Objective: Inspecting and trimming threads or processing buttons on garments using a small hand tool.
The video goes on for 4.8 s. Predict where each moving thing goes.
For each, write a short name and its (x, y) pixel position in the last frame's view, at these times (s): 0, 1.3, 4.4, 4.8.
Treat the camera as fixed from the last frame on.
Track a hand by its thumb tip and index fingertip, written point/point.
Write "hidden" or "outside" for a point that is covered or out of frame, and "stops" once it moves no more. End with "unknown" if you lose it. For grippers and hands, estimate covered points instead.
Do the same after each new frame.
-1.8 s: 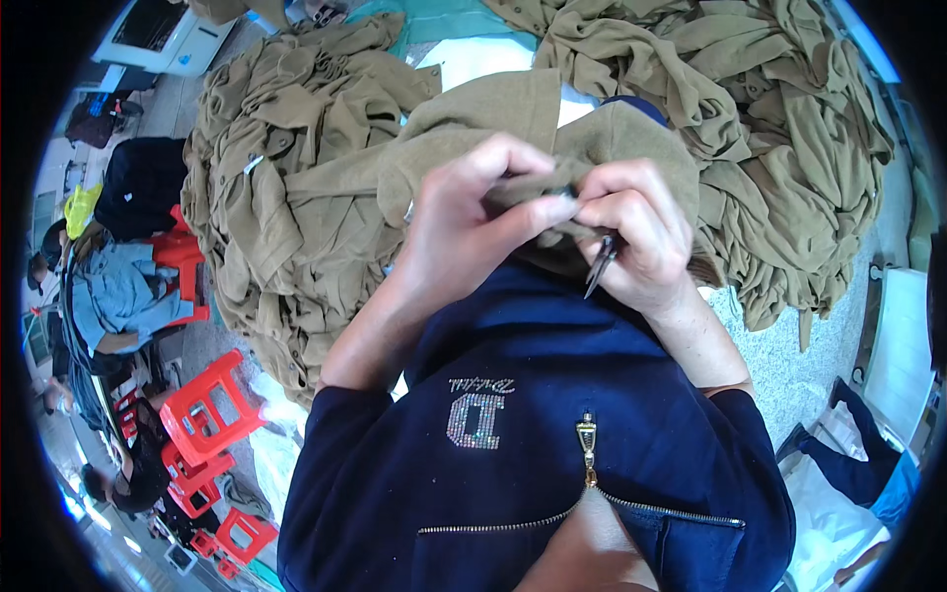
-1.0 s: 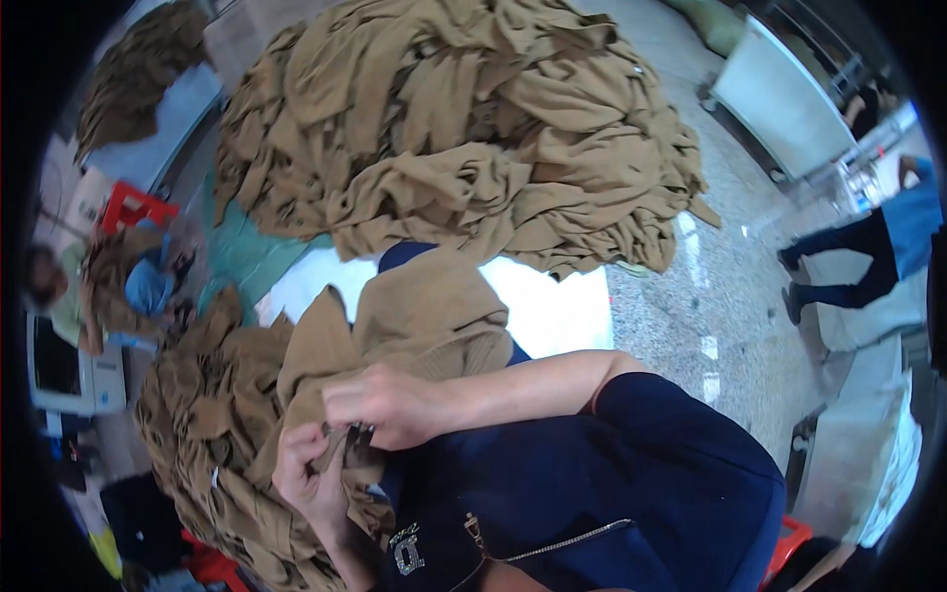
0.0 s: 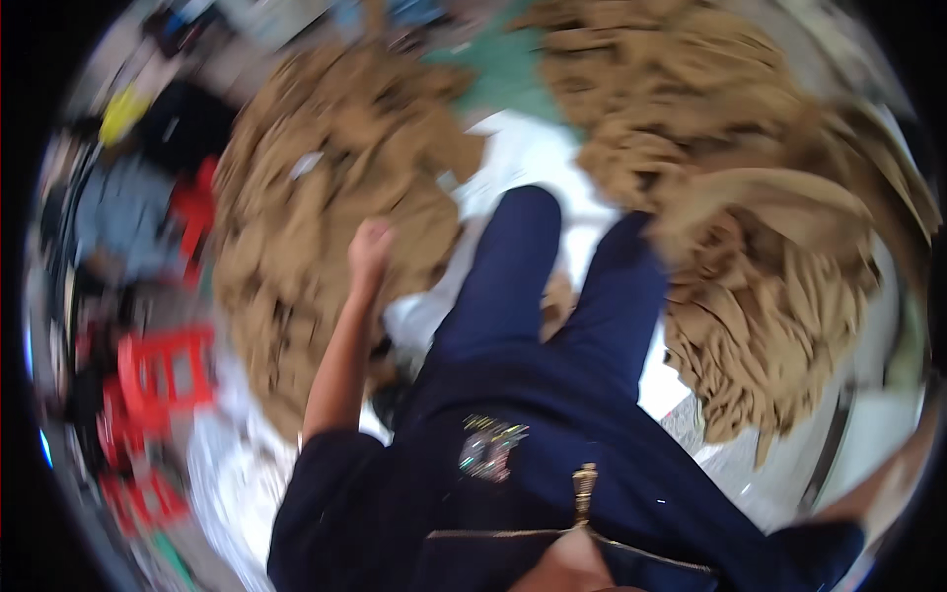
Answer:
khaki knit cardigan: hidden (486, 235) (568, 319) (575, 319)
left hand: (389, 231)/(386, 225) (637, 408)/(644, 392) (612, 289)/(605, 300) (613, 302)/(604, 303)
right hand: (915, 218)/(913, 220) (628, 276)/(616, 260) (640, 335)/(647, 321) (633, 337)/(645, 328)

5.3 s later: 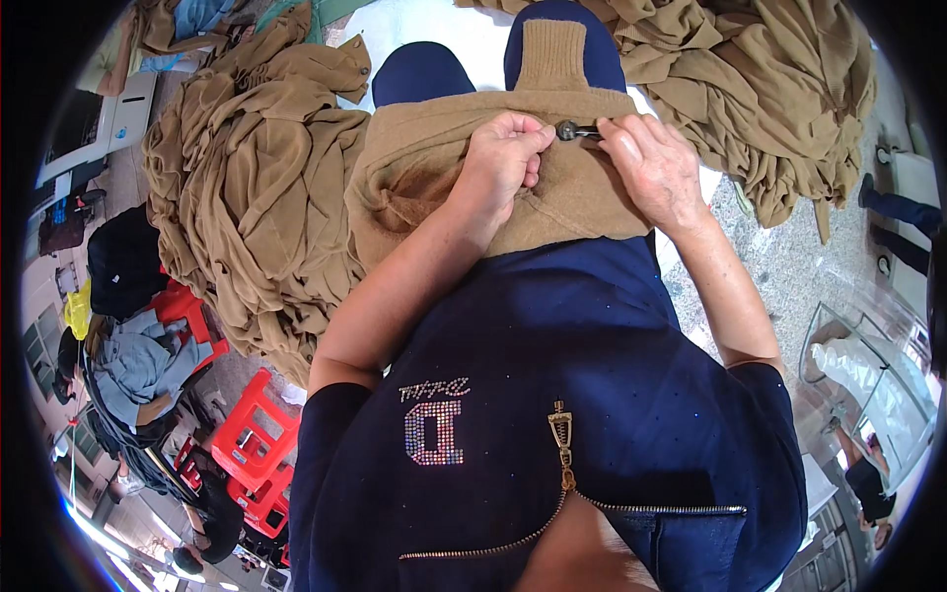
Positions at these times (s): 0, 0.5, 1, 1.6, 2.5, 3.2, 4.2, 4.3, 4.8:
khaki knit cardigan: (503, 175) (504, 176) (504, 178) (501, 160) (504, 154) (505, 156) (507, 157) (508, 154) (518, 156)
small black thread snips: (589, 133) (587, 133) (585, 137) (642, 154) (636, 157) (648, 157) (631, 106) stops
left hand: (550, 128)/(544, 133) (554, 129)/(549, 133) (552, 130)/(547, 134) (617, 152)/(625, 131) (608, 155)/(618, 132) (602, 152)/(614, 133) (572, 138)/(604, 120) (570, 138)/(602, 120) (559, 133)/(594, 117)
right hand: (610, 152)/(609, 130) (607, 150)/(603, 129) (597, 149)/(594, 131) (653, 164)/(649, 158) (643, 165)/(641, 160) (654, 154)/(647, 152) (637, 118)/(632, 116) stops

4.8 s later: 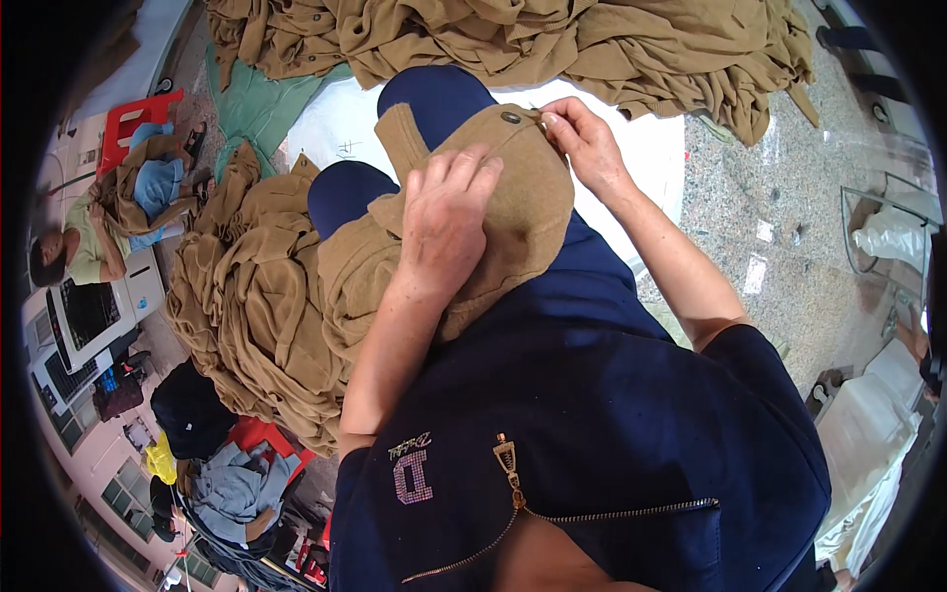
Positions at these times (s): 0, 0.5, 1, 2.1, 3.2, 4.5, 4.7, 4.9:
khaki knit cardigan: (451, 229) (452, 227) (453, 243) (459, 239) (434, 243) (391, 296) (321, 326) (376, 223)
small black thread snips: (542, 121) (534, 131) (493, 103) (516, 70) (503, 115) outside hidden (820, 52)
left hand: (469, 195)/(493, 162) (420, 240)/(422, 234) (453, 166)/(459, 121) (443, 190)/(446, 158) (374, 294)/(378, 287) (279, 385)/(277, 379) (225, 488)/(195, 447) (352, 376)/(343, 371)
right hand: (543, 120)/(541, 119) (542, 143)/(539, 127) (506, 113)/(508, 100) (506, 84)/(490, 66) (506, 119)/(492, 105) outside outside (786, 25)/(789, 21)

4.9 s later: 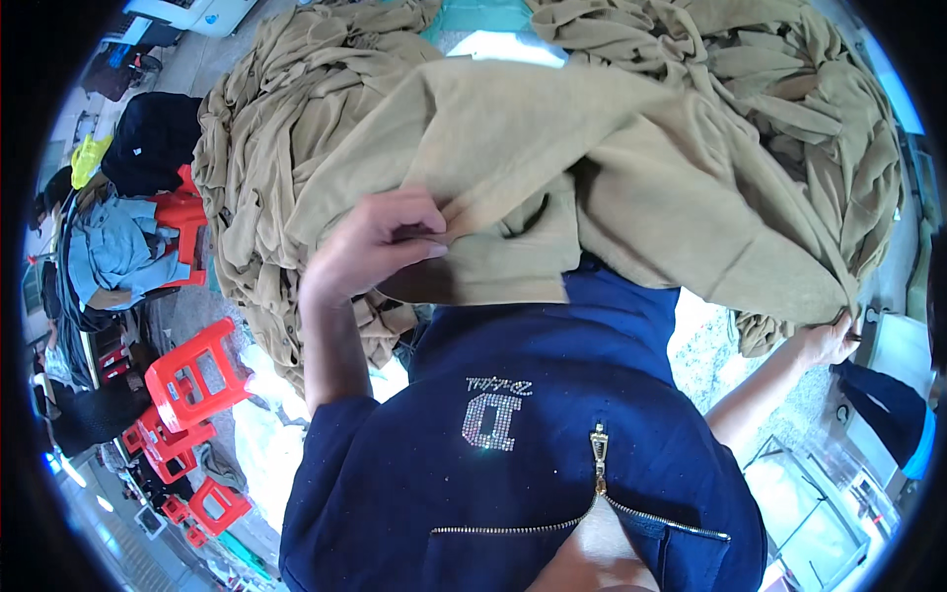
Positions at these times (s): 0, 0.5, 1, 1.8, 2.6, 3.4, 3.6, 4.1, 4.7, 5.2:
khaki knit cardigan: (570, 170) (591, 196) (570, 201) (565, 190) (584, 163) (603, 161) (583, 176) (583, 184) (664, 153) (577, 148)
small black thread snips: (852, 337) (845, 321) (849, 322) (596, 188) (589, 227) (589, 202) (610, 182) (646, 186) (863, 270) (628, 230)
left hand: (432, 251)/(428, 237) (528, 234)/(520, 213) (460, 248)/(455, 225) (514, 178)/(515, 171) (553, 206)/(548, 181) (535, 181)/(545, 177) (481, 190)/(487, 177) (470, 189)/(473, 188) outside (609, 133)/(614, 137)
right hand: (848, 311)/(851, 310) (836, 299)/(838, 301) (839, 296)/(845, 295) (572, 207)/(561, 191) (568, 204)/(569, 180) (556, 192)/(576, 178) (619, 189)/(614, 176) (654, 199)/(656, 182) (845, 213)/(880, 216) (631, 182)/(641, 162)

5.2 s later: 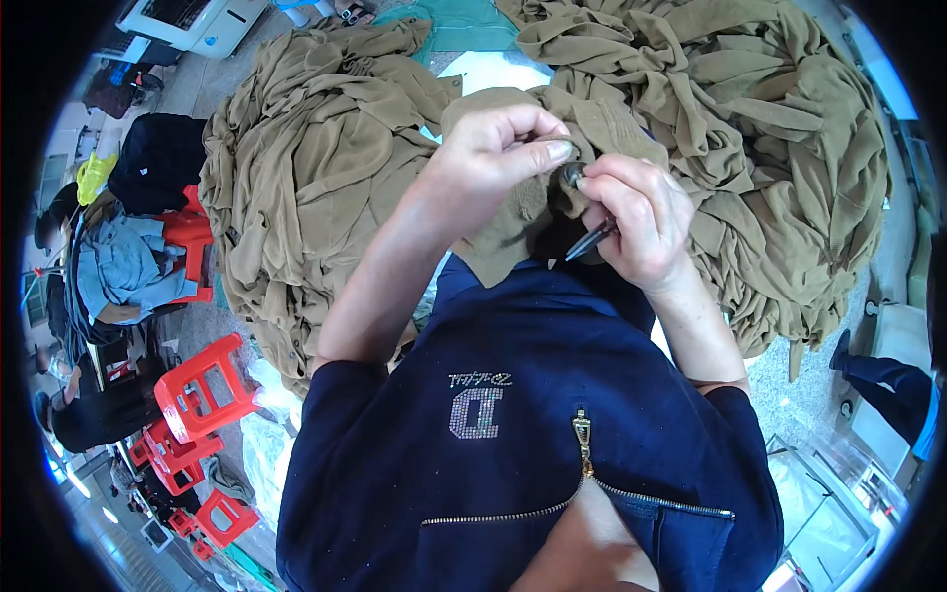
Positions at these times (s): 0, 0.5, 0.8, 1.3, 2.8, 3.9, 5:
khaki knit cardigan: (540, 170) (550, 143) (551, 149) (547, 169) (553, 168) (554, 155) (565, 152)
small black thread snips: (589, 240) (584, 223) (589, 199) (571, 197) (576, 249) (580, 249) (586, 223)
left hand: (567, 155)/(574, 157) (550, 199)/(554, 180) (547, 212)/(545, 192) (469, 186)/(477, 177) (504, 166)/(518, 171) (546, 190)/(544, 176) (534, 214)/(541, 194)
right hand: (593, 197)/(593, 178) (557, 209)/(568, 195) (557, 213)/(563, 189) (577, 206)/(577, 192) (598, 242)/(584, 226) (573, 214)/(572, 196) (546, 214)/(568, 203)

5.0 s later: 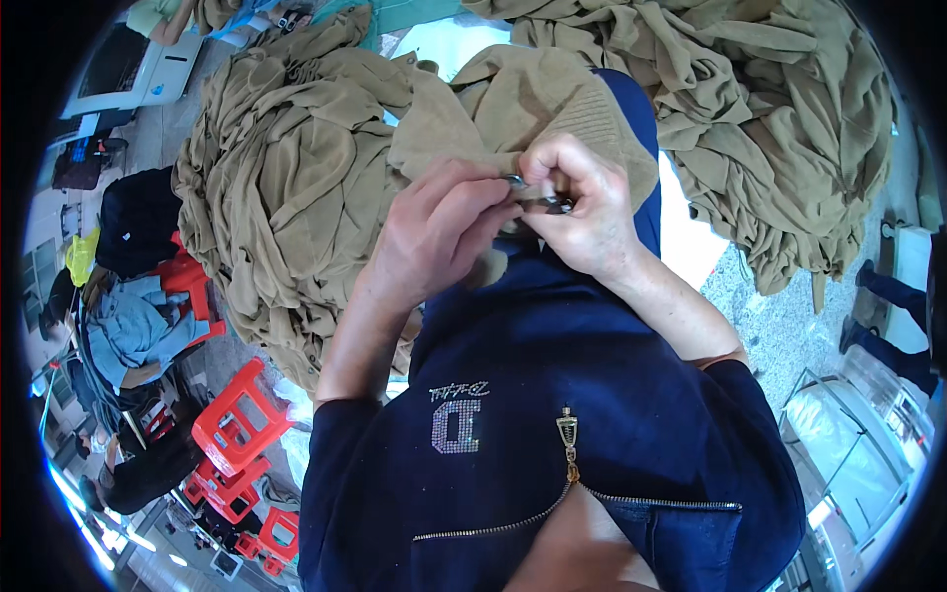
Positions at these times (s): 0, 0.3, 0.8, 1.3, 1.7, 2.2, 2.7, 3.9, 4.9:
khaki knit cardigan: (518, 126) (514, 129) (513, 132) (499, 158) (487, 159) (486, 143) (527, 125) hidden hidden
khaki knit cardigan: hidden hidden hidden hidden hidden hidden hidden (308, 184) (564, 120)
small black thread snips: (559, 203) (553, 200) (550, 199) (574, 148) (624, 94) (533, 263) (499, 204) (910, 187) hidden
left hand: (497, 205)/(496, 184) (494, 194)/(496, 180) (478, 196)/(481, 178) (404, 223)/(404, 216) (393, 241)/(396, 230) (466, 189)/(468, 175) (459, 215)/(451, 202) (346, 176)/(326, 170) (479, 220)/(475, 180)
right hand: (512, 200)/(533, 184) (526, 197)/(538, 184) (561, 197)/(548, 165) (576, 151)/(564, 128) (613, 93)/(599, 75) (506, 207)/(504, 196) (486, 210)/(486, 191) unknown

